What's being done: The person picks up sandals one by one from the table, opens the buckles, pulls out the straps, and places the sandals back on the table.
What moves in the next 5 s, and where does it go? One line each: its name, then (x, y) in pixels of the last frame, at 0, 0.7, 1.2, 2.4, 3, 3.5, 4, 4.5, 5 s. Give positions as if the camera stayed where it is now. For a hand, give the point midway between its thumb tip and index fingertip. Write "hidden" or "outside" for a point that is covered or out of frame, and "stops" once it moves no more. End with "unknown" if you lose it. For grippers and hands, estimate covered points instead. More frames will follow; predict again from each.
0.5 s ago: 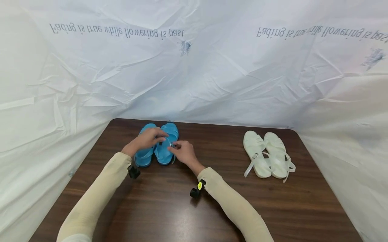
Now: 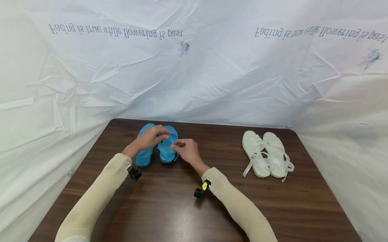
blue plastic sandal: (168, 144) (176, 144) (187, 151) (197, 175) stops
left hand: (170, 135) (177, 134) (189, 142) (199, 169) (199, 173) (206, 176) (209, 181) (208, 186) (207, 187)
right hand: (172, 144) (182, 142) (195, 151) (205, 180) (205, 183) (208, 185) stops

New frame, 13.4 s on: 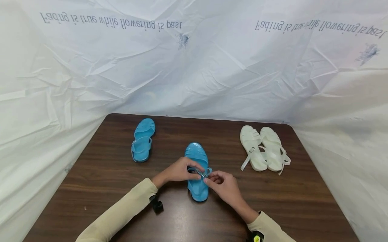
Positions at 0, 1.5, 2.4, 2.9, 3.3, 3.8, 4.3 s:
right hand: (207, 180) (203, 181) (210, 178) (224, 183) (224, 187) (214, 176) (203, 177)

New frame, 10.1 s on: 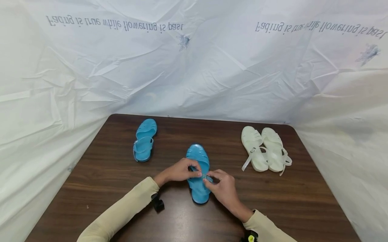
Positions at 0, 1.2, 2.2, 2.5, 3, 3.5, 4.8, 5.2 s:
left hand: (202, 177) (202, 180) (200, 174) (200, 171) (205, 174) (201, 168) (194, 173) (192, 177)
right hand: (206, 180) (204, 181) (204, 181) (204, 179) (210, 173) (222, 176) (209, 184) (208, 178)

